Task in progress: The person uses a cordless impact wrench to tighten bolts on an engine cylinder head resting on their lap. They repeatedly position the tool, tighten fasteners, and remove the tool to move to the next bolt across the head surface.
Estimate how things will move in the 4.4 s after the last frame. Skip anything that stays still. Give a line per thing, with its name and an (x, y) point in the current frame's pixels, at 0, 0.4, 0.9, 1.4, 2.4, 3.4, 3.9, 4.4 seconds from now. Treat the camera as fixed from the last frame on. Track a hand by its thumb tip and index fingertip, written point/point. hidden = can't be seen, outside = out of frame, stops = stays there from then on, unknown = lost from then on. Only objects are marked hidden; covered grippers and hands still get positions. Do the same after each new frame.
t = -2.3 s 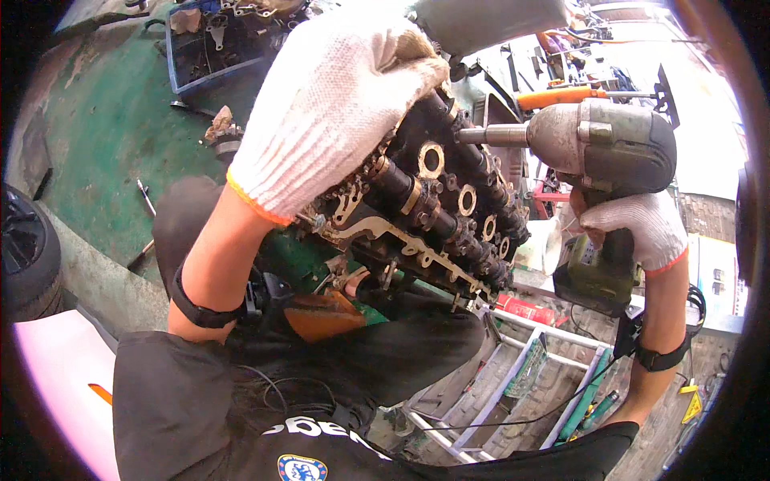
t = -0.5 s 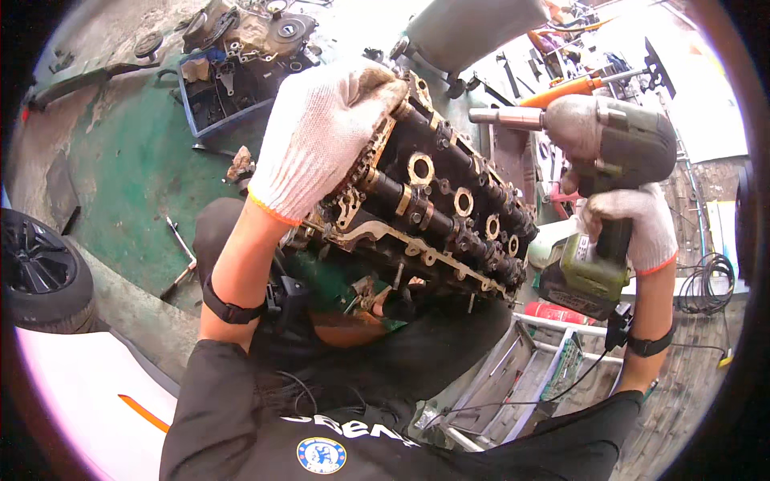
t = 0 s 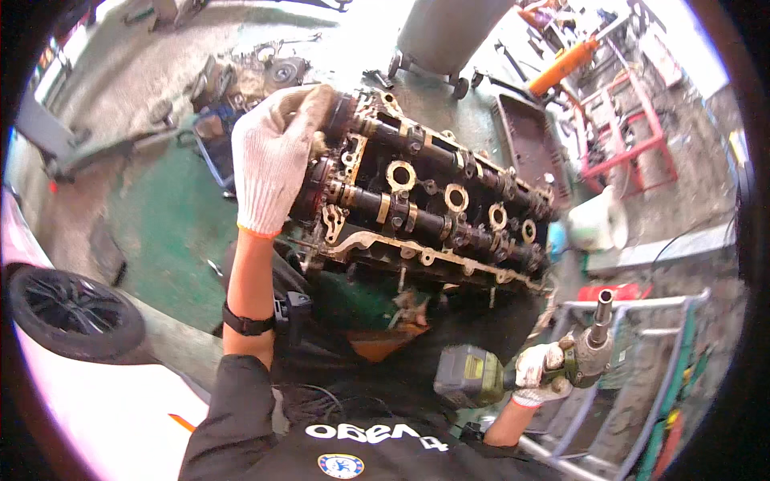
green cordless impact wrench: (559, 363) (506, 379) (509, 384) (510, 375) (505, 368) (504, 359) (505, 357) (492, 359)
left hand: (329, 92)/(325, 90) (438, 77)/(409, 66) (426, 98)/(409, 79) (398, 123)/(387, 108) (410, 90)/(407, 78) (398, 116)/(397, 100) (390, 112)/(385, 101) (460, 402)/(471, 322)
right hand: (558, 386)/(568, 336) (521, 386)/(516, 366) (518, 379)/(520, 381) (522, 383)/(521, 365) (509, 386)/(512, 346) (507, 379)/(493, 339) (520, 361)/(492, 335) (446, 371)/(471, 316)

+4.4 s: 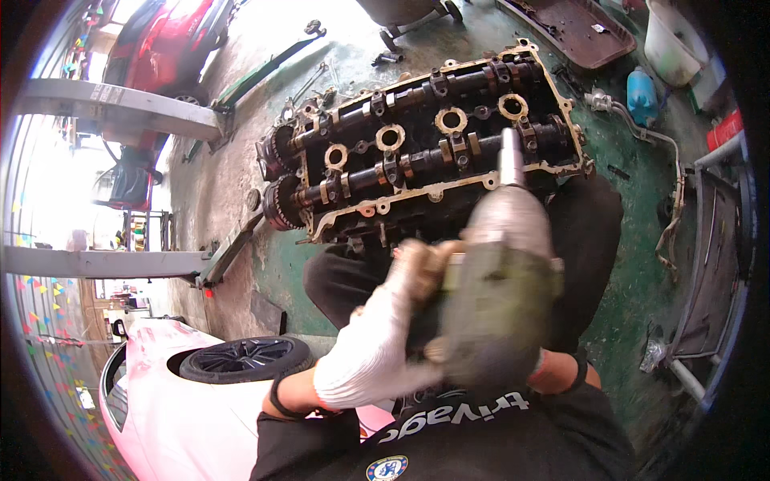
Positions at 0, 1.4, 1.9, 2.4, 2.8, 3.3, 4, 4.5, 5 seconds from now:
green cordless impact wrench: (499, 295) (221, 147) (216, 124) (221, 116) (218, 110) (221, 93) (203, 113) (208, 119) (217, 125)
left hand: (441, 354)/(417, 258) (239, 167)/(243, 146) (222, 141)/(228, 126) (221, 149)/(234, 136) (204, 156)/(234, 127) (218, 130)/(230, 106) (233, 117)/(242, 105) (231, 129)/(238, 113) (227, 144)/(231, 125)
right hand: (436, 317)/(458, 246) (529, 201)/(522, 191) (528, 208)/(520, 199) (364, 103)/(357, 83) (359, 101)/(350, 96) (354, 105)/(340, 96) (356, 100)/(345, 95) (358, 99)/(350, 93) (359, 99)/(353, 94)

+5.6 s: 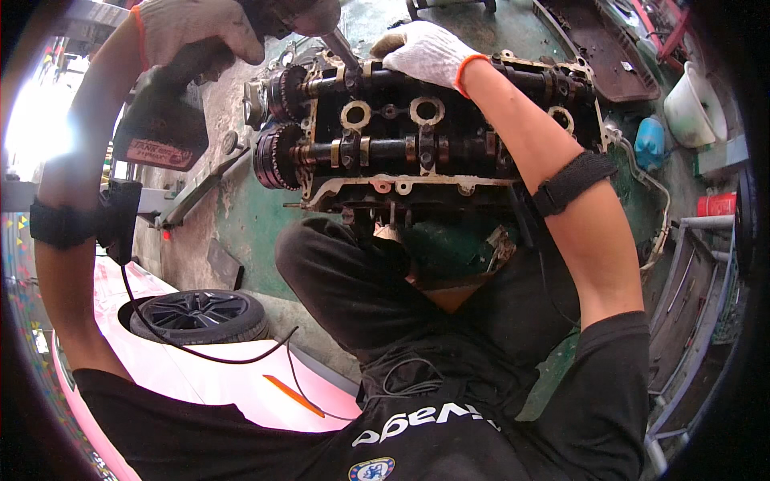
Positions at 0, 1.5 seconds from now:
green cordless impact wrench: (229, 46) (197, 252)
left hand: (230, 71)/(247, 49) (207, 255)/(210, 216)
right hand: (388, 57)/(378, 53) (395, 55)/(400, 32)

